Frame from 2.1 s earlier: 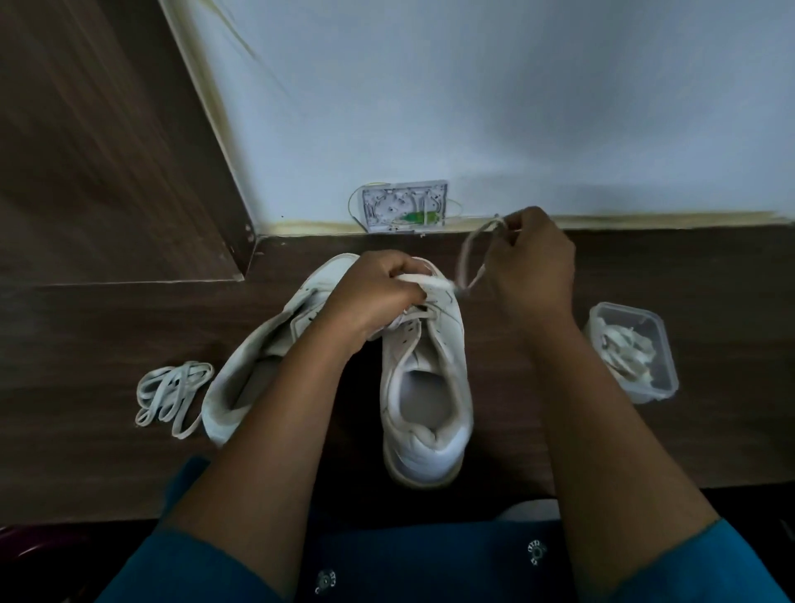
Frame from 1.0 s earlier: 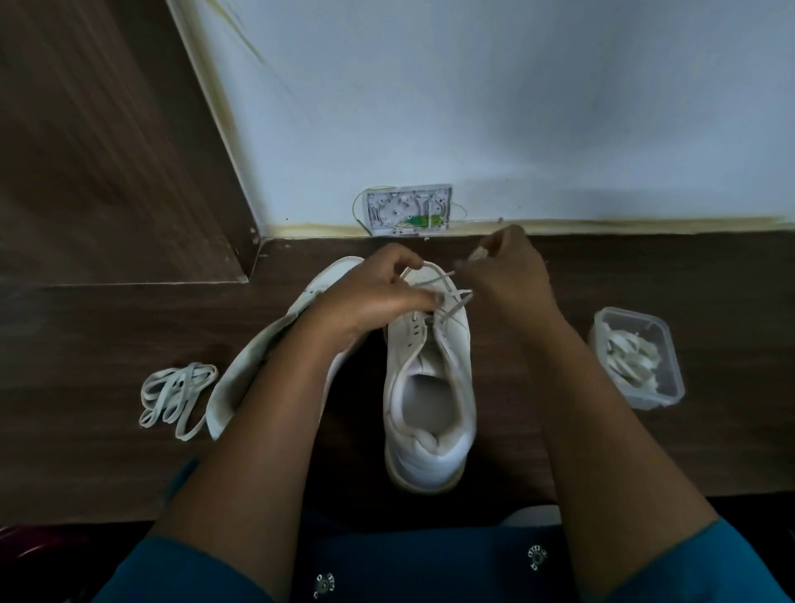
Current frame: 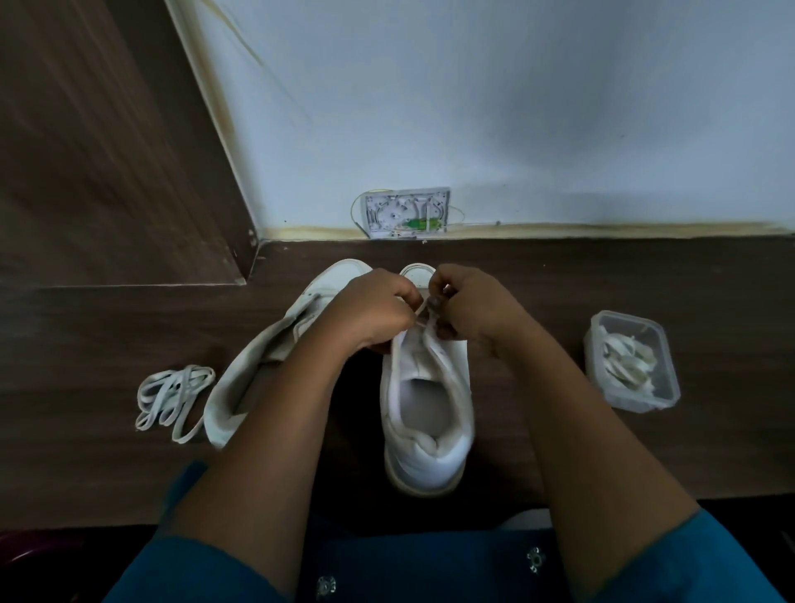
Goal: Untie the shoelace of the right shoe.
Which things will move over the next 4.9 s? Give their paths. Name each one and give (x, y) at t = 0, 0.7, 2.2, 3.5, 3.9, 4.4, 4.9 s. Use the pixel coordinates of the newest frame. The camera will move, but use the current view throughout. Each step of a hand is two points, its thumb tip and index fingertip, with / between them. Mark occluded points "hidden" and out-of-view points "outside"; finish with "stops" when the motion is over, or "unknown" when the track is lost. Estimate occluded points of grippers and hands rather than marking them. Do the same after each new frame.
white shoelace: (424, 311) (422, 306) (436, 293) (441, 275) (443, 291) (415, 296) (440, 305)
left hand: (400, 318)/(419, 316) (426, 298)/(430, 296) (419, 310)/(431, 300) (427, 303)/(438, 289) (438, 320)/(433, 305) (404, 249)/(411, 258) (427, 308)/(441, 308)
right hand: (443, 319)/(432, 306) (415, 317)/(426, 319) (437, 248)/(438, 266) (456, 232)/(460, 247) (450, 278)/(450, 287) (446, 298)/(440, 299) (440, 315)/(439, 311)

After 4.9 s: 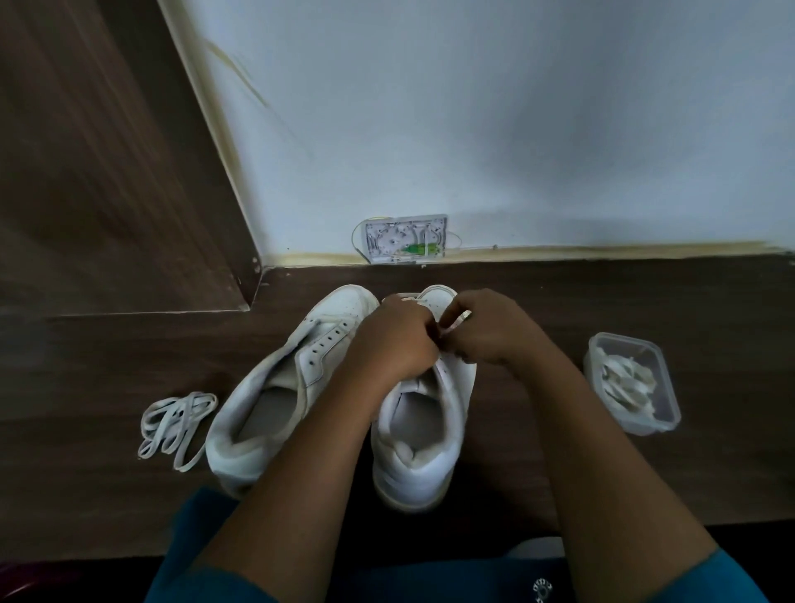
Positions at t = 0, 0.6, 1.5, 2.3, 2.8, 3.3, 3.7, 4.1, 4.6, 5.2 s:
white shoelace: (439, 329) (425, 325) (411, 317) (422, 310) (414, 315) (416, 316) (415, 317) (414, 316) (418, 315) (428, 309)
left hand: (426, 333)/(440, 332) (423, 363)/(421, 332) (425, 288)/(416, 294) (431, 331)/(426, 330) (420, 339)/(415, 338) (417, 338)/(412, 337) (416, 338)/(415, 335) (422, 338)/(420, 332) (421, 310)/(419, 313) (424, 317)/(431, 318)
right hand: (438, 339)/(438, 335) (446, 341)/(431, 338) (433, 321)/(428, 329) (430, 310)/(427, 313) (440, 325)/(442, 311) (442, 336)/(437, 333) (444, 329)/(443, 327) (445, 326)/(438, 339) (444, 305)/(444, 314) (448, 308)/(432, 298)

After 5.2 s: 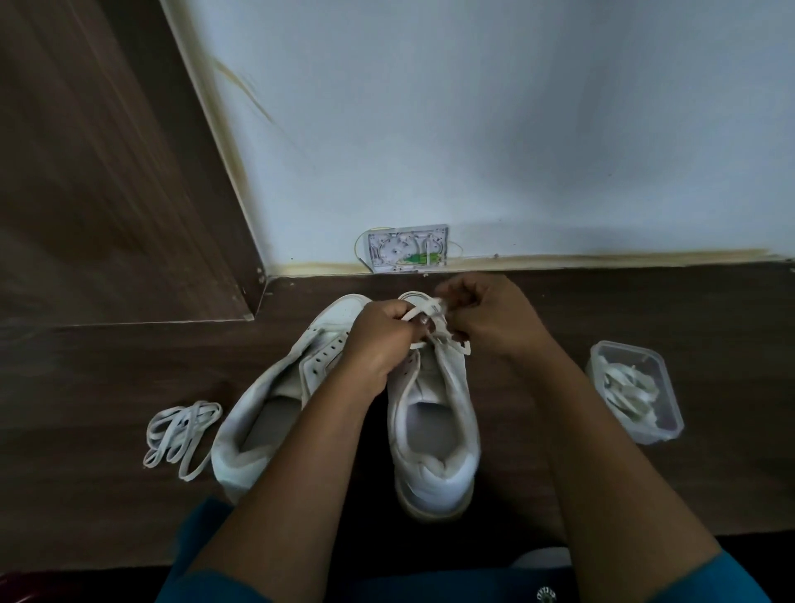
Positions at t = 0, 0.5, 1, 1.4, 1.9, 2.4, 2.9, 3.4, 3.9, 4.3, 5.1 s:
white shoelace: (430, 318) (428, 321) (416, 339) (411, 333) (422, 301) (428, 323) (426, 336) (407, 338) (427, 336) stops
left hand: (426, 327)/(433, 327) (432, 329)/(435, 334) (416, 331)/(419, 333) (404, 312)/(411, 315) (436, 352)/(444, 334) (434, 327)/(433, 322) (418, 324)/(415, 315) (413, 283)/(394, 299) (412, 322)/(399, 346) (412, 338)/(420, 336) (411, 337)/(419, 337)
right hand: (449, 317)/(434, 307) (441, 340)/(445, 347) (431, 339)/(447, 345) (445, 330)/(437, 321) (428, 292)/(429, 300) (439, 341)/(437, 340) (453, 348)/(437, 340) (428, 337)/(429, 338) (450, 327)/(437, 330) (433, 332)/(424, 331) (423, 316)/(422, 319)

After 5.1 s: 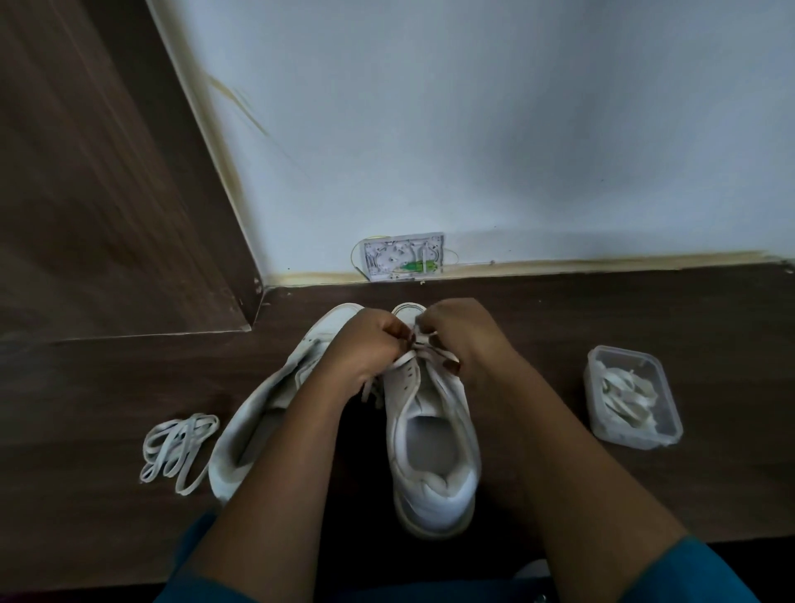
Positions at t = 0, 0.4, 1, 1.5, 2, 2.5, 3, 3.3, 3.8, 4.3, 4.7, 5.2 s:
white shoelace: (420, 347) (404, 329) (422, 322) (411, 326) (426, 316) (416, 327) (426, 333) (420, 328) (423, 321) (415, 308) (414, 306) (407, 277)
left hand: (409, 345)/(416, 346) (409, 296)/(410, 297) (407, 333)/(413, 336) (393, 298)/(404, 301) (403, 323)/(416, 324) (405, 315)/(386, 300) (412, 344)/(429, 349) (426, 335)/(431, 335) (424, 322)/(429, 318) (431, 321)/(435, 318) (427, 343)/(441, 330) (415, 273)/(424, 268)
right hand: (419, 324)/(418, 327) (403, 344)/(400, 341) (421, 283)/(418, 290) (419, 291)/(415, 305) (433, 260)/(420, 266) (435, 343)/(431, 333) (439, 346)/(427, 343) (435, 328)/(423, 323) (432, 338)/(433, 339) (437, 337)/(431, 336) (420, 303)/(427, 311) (425, 339)/(427, 342)

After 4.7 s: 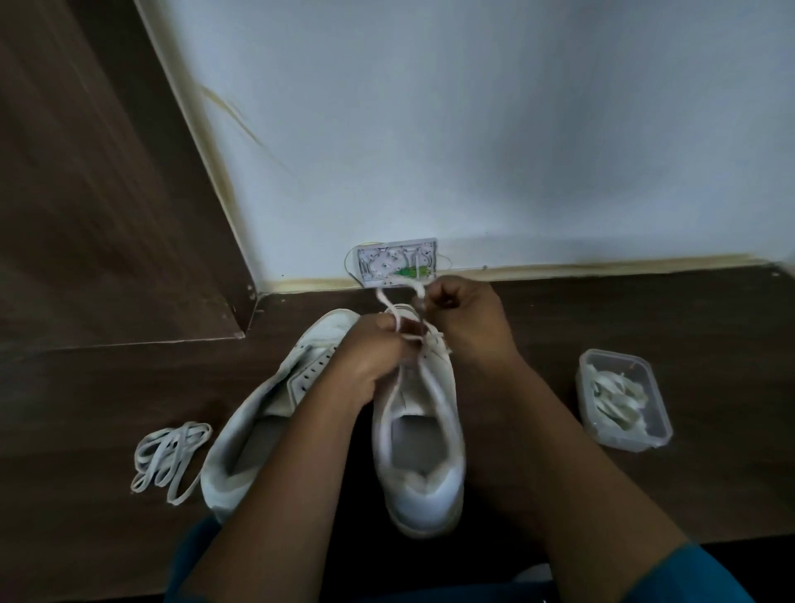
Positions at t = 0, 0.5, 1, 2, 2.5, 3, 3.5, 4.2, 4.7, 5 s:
white shoelace: (406, 312) (399, 283) (414, 294) (402, 349) (412, 346) (407, 340) (416, 331) (407, 304) (406, 310) (406, 301)
left hand: (419, 349)/(432, 335) (406, 279)/(415, 274) (382, 292)/(389, 292) (397, 341)/(400, 333) (408, 324)/(410, 332) (387, 335)/(417, 320) (413, 315)/(422, 321) (399, 275)/(414, 288) (402, 293)/(411, 300) (389, 305)/(405, 276)
right hand: (412, 308)/(418, 316) (417, 344)/(419, 347) (421, 305)/(410, 301) (406, 345)/(395, 345) (416, 342)/(416, 334) (399, 336)/(403, 347) (426, 312)/(421, 311) (412, 332)/(399, 320) (408, 328)/(408, 328) (410, 300)/(407, 315)

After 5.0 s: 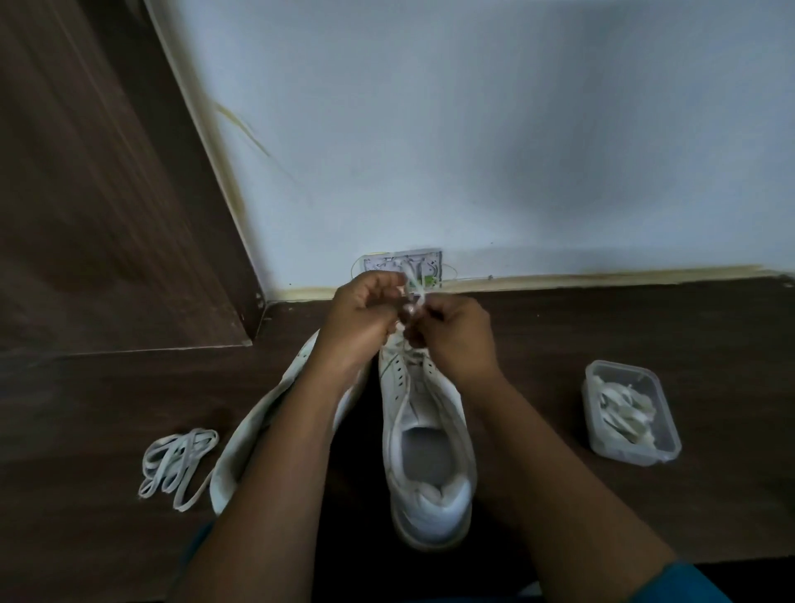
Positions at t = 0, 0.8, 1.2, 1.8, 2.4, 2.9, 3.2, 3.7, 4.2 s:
white shoelace: (411, 311) (424, 313) (419, 327) (409, 327) (415, 317) (412, 336) (403, 333) (412, 305) (402, 316)
left hand: (394, 315)/(410, 287) (412, 302)/(428, 318) (409, 332)/(416, 345) (377, 330)/(391, 324) (381, 316)/(379, 337) (396, 348)/(403, 354) (382, 333)/(402, 323) (404, 344)/(402, 351) (380, 328)/(396, 320)
right hand: (415, 309)/(412, 325) (414, 350)/(411, 346) (410, 362)/(413, 365) (403, 350)/(412, 368) (420, 338)/(406, 332) (416, 350)/(416, 341) (401, 361)/(403, 358) (393, 304)/(395, 297) (394, 330)/(400, 335)

